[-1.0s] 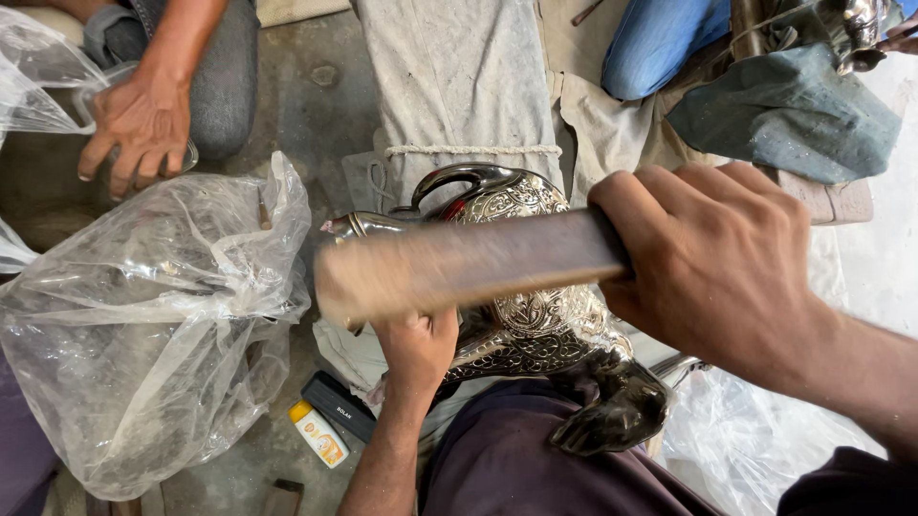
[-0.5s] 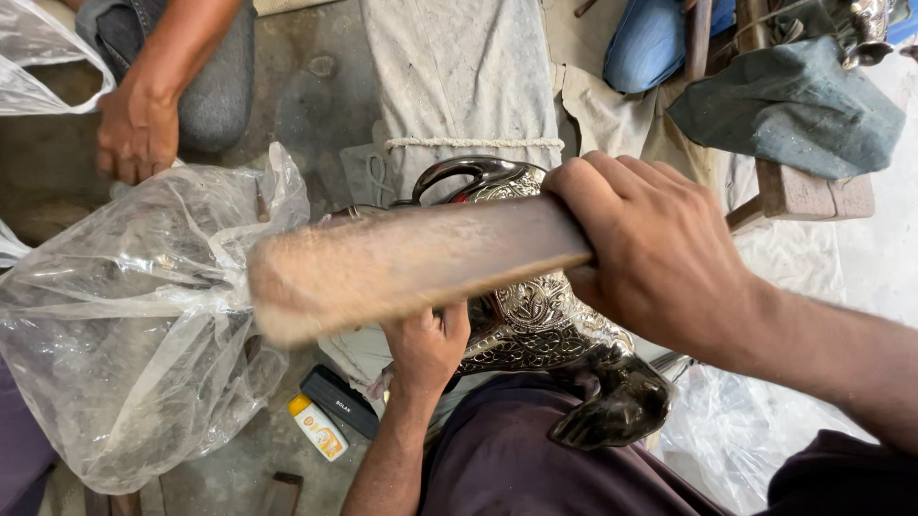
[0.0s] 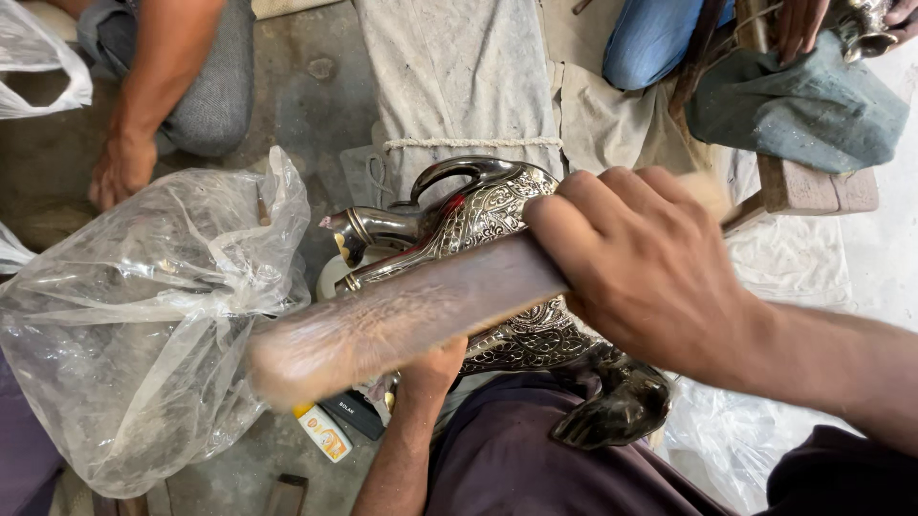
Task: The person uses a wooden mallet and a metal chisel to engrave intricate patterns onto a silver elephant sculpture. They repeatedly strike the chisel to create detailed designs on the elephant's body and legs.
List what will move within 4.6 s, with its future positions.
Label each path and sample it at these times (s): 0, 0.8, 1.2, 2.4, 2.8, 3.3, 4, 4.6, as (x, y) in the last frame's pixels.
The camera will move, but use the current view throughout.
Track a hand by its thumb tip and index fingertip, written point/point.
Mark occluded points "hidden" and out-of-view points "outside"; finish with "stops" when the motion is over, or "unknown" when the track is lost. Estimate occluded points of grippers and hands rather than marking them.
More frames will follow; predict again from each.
wooden mallet: (495, 280) (694, 215) (683, 236) (707, 235) (668, 261) (761, 272) (667, 369) (697, 311)
metal chisel: hidden (494, 262) (499, 266) (519, 265) (536, 276) (356, 314) (335, 360) (345, 363)
silver elephant sculpture: (519, 315) (519, 315) (519, 315) (519, 315) (519, 315) (519, 315) (519, 315) (498, 291)
left hand: (464, 303)/(454, 297) (507, 276)/(501, 244) (503, 278)/(514, 246) (516, 280)/(518, 248) (508, 273)/(545, 256) (387, 313)/(371, 303) (357, 358)/(340, 351) (367, 357)/(350, 350)
right hand: (554, 243)/(558, 219) (696, 205)/(672, 180) (664, 220)/(684, 196) (702, 236)/(691, 206) (657, 247)/(679, 231) (725, 304)/(758, 291) (640, 371)/(646, 362) (668, 312)/(688, 309)

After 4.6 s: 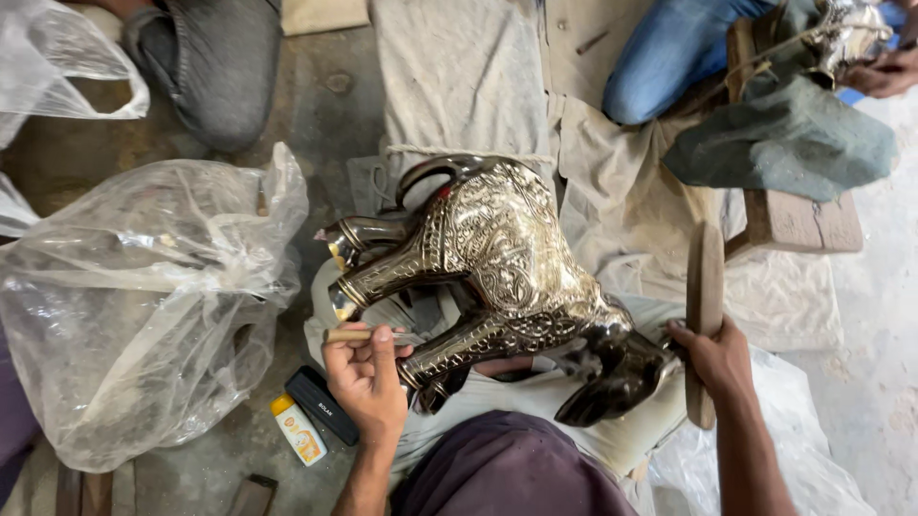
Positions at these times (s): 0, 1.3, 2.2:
wooden mallet: (703, 324) (701, 320) (640, 190)
metal chisel: (361, 335) (425, 219) (479, 221)
silver elephant sculpture: (509, 280) (519, 259) (519, 259)
left hand: (383, 331)/(367, 324) (448, 236)/(433, 208) (487, 245)/(482, 210)
right hand: (674, 324)/(695, 323) (665, 323)/(697, 313) (662, 224)/(660, 151)

